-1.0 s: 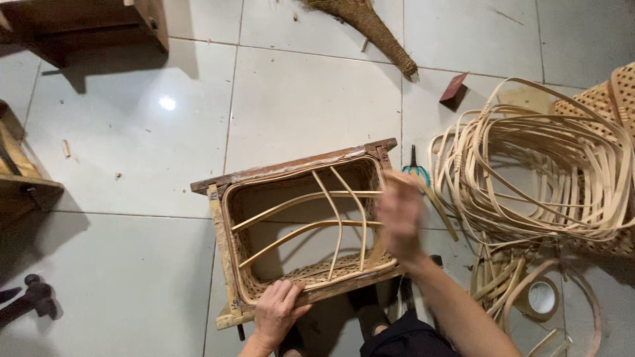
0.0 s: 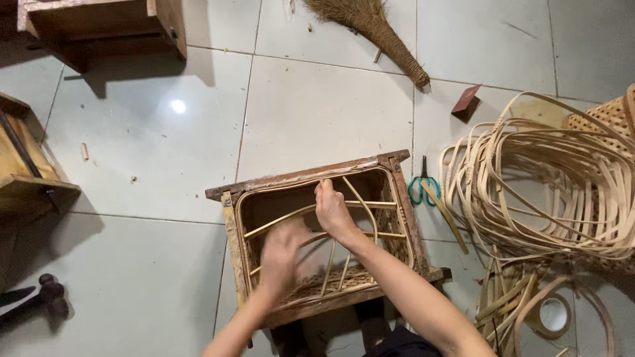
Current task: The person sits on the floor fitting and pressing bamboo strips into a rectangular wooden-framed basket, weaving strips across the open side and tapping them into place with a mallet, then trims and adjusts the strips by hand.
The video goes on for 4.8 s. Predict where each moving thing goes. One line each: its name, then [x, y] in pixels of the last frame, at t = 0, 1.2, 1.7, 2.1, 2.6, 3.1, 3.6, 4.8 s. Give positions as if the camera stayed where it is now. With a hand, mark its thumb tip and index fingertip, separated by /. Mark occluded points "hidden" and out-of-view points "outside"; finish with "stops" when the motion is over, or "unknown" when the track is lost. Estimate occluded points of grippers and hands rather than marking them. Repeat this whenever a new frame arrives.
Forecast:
short bamboo strip: [444, 215] [444, 215] [374, 232] [319, 244] [311, 250] [317, 251] [318, 251] [312, 236]
dark wooden-handled hammer: [440, 283] [440, 283] [440, 283] [440, 283] hidden hidden hidden [442, 302]
left hand: [315, 254]/[307, 235] [271, 197]/[285, 189] [274, 195]/[277, 187] [280, 191]/[279, 184] [282, 190]/[280, 185] [284, 190]/[282, 183] [283, 189]/[281, 183] [250, 220]/[250, 196]
right hand: [320, 187]/[320, 189] [379, 174]/[375, 167] [430, 167]/[426, 160] [313, 179]/[306, 180] [299, 187]/[297, 189] [291, 194]/[295, 192] [300, 201]/[303, 196] [429, 310]/[447, 301]

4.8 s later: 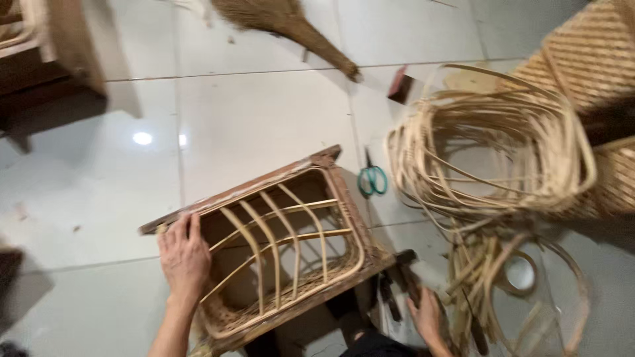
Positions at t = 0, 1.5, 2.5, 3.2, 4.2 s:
wooden-framed woven basket: [276, 253] [278, 227] [279, 233] [277, 238] [273, 239]
dark wooden-handled hammer: [410, 280] hidden [309, 297] [354, 291] [386, 251]
left hand: [199, 240]/[194, 215] [193, 292]/[207, 277] [250, 328]/[260, 295] [250, 332]/[265, 299] [252, 327]/[267, 296]
right hand: [404, 289]/[420, 277] [285, 302]/[261, 286] [358, 295]/[340, 278] [394, 297]/[379, 279] [399, 270]/[402, 251]

